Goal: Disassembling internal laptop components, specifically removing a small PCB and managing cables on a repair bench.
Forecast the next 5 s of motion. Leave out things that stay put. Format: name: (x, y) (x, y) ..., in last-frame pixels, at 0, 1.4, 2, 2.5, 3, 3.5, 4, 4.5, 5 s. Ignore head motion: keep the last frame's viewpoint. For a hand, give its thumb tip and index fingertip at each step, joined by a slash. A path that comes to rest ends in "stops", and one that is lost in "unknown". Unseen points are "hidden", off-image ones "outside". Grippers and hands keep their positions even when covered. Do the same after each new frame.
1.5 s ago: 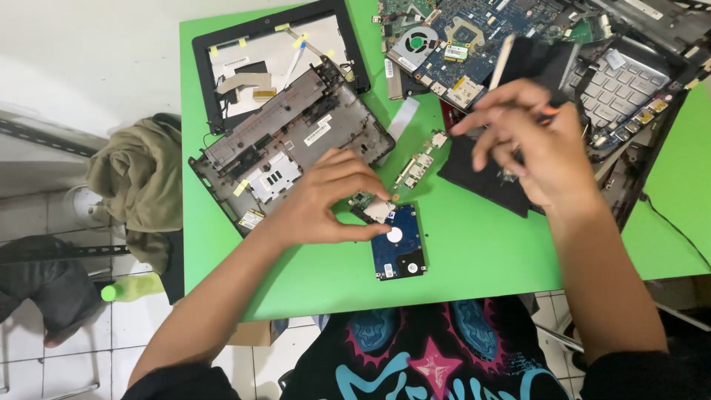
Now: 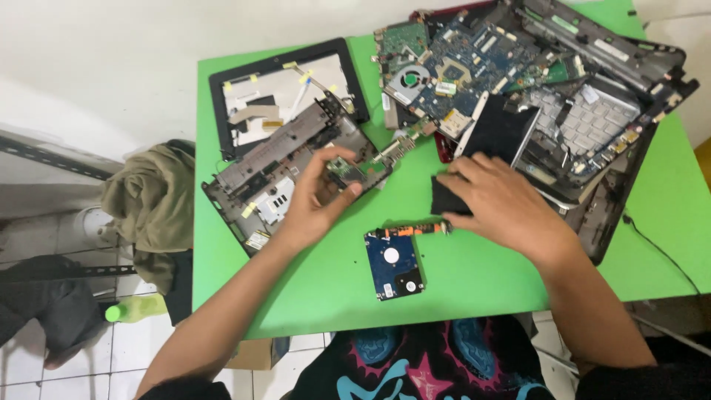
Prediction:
narrow green port circuit board: (386, 159) (415, 157) (404, 158) (421, 161) (422, 163) (405, 145) (407, 143) (390, 135) (348, 158)
black cleaning cloth: (449, 194) (457, 175) (445, 175) (396, 181) (391, 189) (406, 187) (419, 198) stops
left hand: (355, 186)/(351, 153) (395, 195)/(390, 168) (378, 197)/(373, 171) (383, 198)/(390, 181) (370, 189)/(383, 194) (375, 186)/(391, 166) (378, 194)/(392, 167) (378, 197)/(385, 166) (381, 209)/(367, 184)
right hand: (447, 219)/(447, 185) (436, 165)/(435, 158) (438, 162)/(430, 150) (396, 186)/(393, 183) (392, 197)/(387, 195) (406, 187)/(400, 184) (410, 192)/(408, 187) (409, 188)/(404, 187) (406, 191)/(403, 188)

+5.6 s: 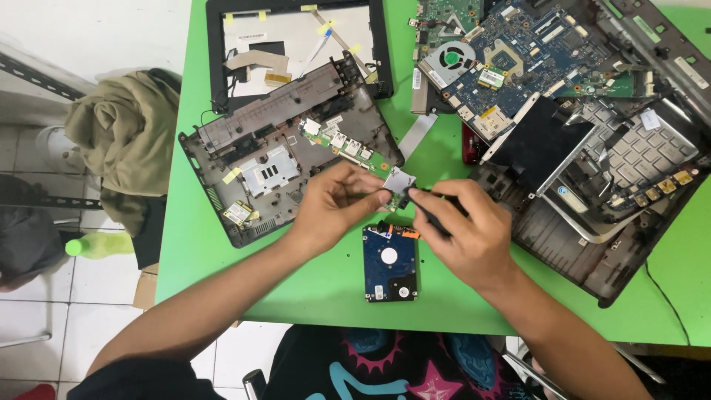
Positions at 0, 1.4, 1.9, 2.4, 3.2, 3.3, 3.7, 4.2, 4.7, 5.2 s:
narrow green port circuit board: (355, 153) (355, 162) (354, 167) (357, 169) (357, 169) (359, 172) (381, 168) (405, 178) (403, 170) (423, 176)
black cleaning cloth: (431, 211) (423, 206) (406, 208) (401, 219) (427, 217) (434, 212) (435, 217) stops
left hand: (388, 199)/(382, 182) (383, 194)/(376, 185) (385, 195)/(378, 184) (385, 195)/(382, 184) (387, 201)/(381, 189) (387, 202)/(381, 193) (388, 208)/(384, 206) (398, 216)/(392, 216) (397, 208)/(392, 194) (402, 220)/(404, 193)
right hand: (419, 200)/(417, 197) (416, 203)/(412, 202) (401, 216)/(399, 214) (392, 223)/(392, 226) (411, 206)/(411, 200) (419, 201)/(420, 194) (417, 207)/(414, 197) (413, 209)/(411, 200) (410, 211)/(407, 205) (407, 213)/(403, 209)

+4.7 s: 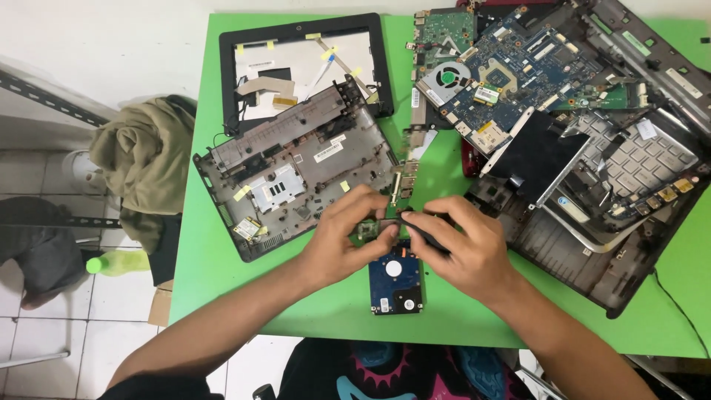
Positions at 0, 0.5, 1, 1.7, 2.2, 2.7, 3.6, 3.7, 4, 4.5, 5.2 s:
narrow green port circuit board: (402, 186) (421, 190) (426, 192) (429, 197) (425, 197) (422, 190) (428, 195) (431, 196) (429, 195) (425, 192) (424, 191)
black cleaning cloth: (428, 231) (430, 230) (444, 226) (457, 226) (458, 222) (458, 212) (446, 218) (453, 220) (441, 225) (456, 217) (435, 223)
right hand: (410, 224)/(407, 218) (407, 227)/(403, 223) (427, 212)/(421, 203) (444, 207)/(422, 198) (438, 207)/(427, 200) (443, 207)/(418, 195) (430, 217)/(405, 208) (433, 217)/(410, 206) (431, 213)/(419, 195) (436, 211)/(417, 197) (416, 224)/(409, 220)

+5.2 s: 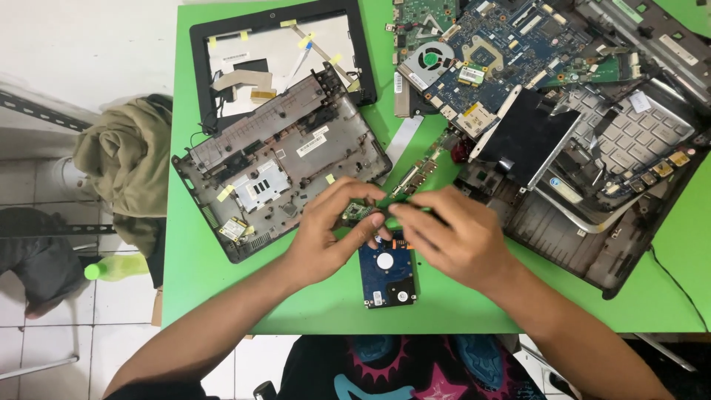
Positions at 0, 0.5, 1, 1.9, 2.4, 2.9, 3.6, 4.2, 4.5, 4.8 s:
narrow green port circuit board: (409, 181) (418, 185) (419, 187) (418, 197) (413, 187) (405, 185) (411, 185) (413, 189) (415, 195) (408, 202)
black cleaning cloth: (422, 213) (430, 217) (425, 226) (463, 206) (481, 201) (451, 188) (435, 197) (459, 201) (448, 196) (436, 203)
left hand: (378, 217)/(387, 195) (384, 220)/(391, 197) (385, 220)/(392, 198) (386, 223)/(393, 203) (379, 217)/(386, 197) (372, 214)/(381, 194) (379, 217)/(385, 195) (379, 217)/(386, 197) (388, 228)/(393, 207) (392, 241)/(400, 210)
right hand: (402, 216)/(395, 212) (410, 205)/(410, 193) (406, 212)/(405, 209) (444, 188)/(442, 179) (451, 188)/(447, 180) (446, 183)/(448, 160) (432, 193)/(426, 186) (444, 191)/(441, 177) (434, 190)/(435, 178) (428, 197)/(424, 187)

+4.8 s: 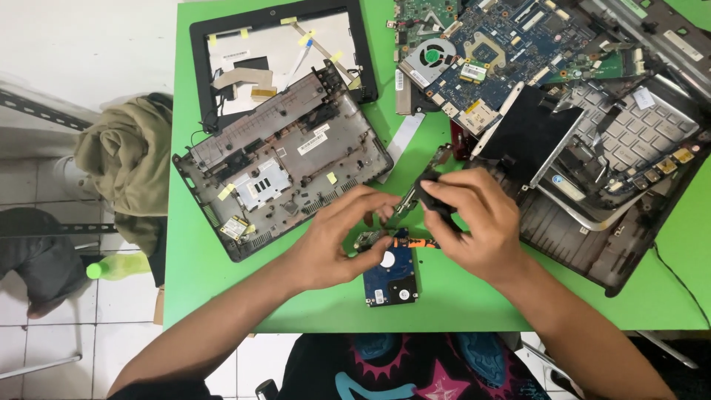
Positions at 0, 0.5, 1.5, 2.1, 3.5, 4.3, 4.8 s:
narrow green port circuit board: (409, 199) (402, 197) (398, 207) (398, 205) (397, 207) (391, 202) (391, 204)
black cleaning cloth: (437, 200) (396, 206) (440, 185) (436, 187) (426, 205) (410, 227) (406, 233)
left hand: (393, 238)/(401, 208) (380, 240)/(391, 191) (385, 234)/(389, 207) (384, 230)/(389, 204) (386, 229)/(395, 207) (382, 223)/(388, 198) (382, 226)/(388, 198)
right hand: (428, 194)/(424, 184) (403, 218)/(393, 212) (431, 181)/(428, 172) (430, 188)/(429, 179) (418, 203)/(412, 192) (399, 225)/(392, 218) (398, 231)/(388, 221)

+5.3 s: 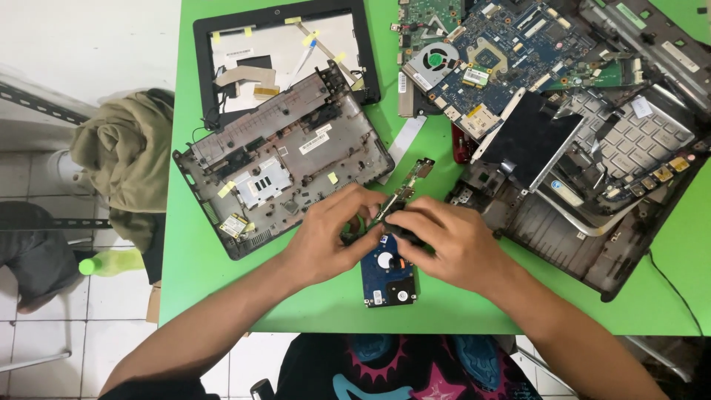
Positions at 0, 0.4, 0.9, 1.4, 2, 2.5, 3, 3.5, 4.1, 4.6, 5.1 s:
black cleaning cloth: (407, 232) (406, 226) (412, 218) (403, 218) (408, 216) (408, 213) (407, 227) (409, 212) (409, 225) (408, 228) (406, 233)
left hand: (384, 226)/(390, 199) (383, 225)/(391, 198) (380, 211)/(387, 198) (378, 208)/(390, 202) (374, 202)/(381, 202) (383, 212)/(386, 205) (388, 224)/(386, 211) (385, 219)/(380, 195) (388, 223)/(385, 198) stops
right hand: (398, 230)/(390, 221) (399, 229)/(395, 218) (405, 217)/(399, 207) (404, 224)/(391, 219) (407, 222)/(397, 212) (406, 216)/(397, 203) (406, 218)/(402, 206) (413, 205)/(410, 188) (397, 224)/(396, 213) (400, 227)/(395, 217) (398, 233)/(395, 222)

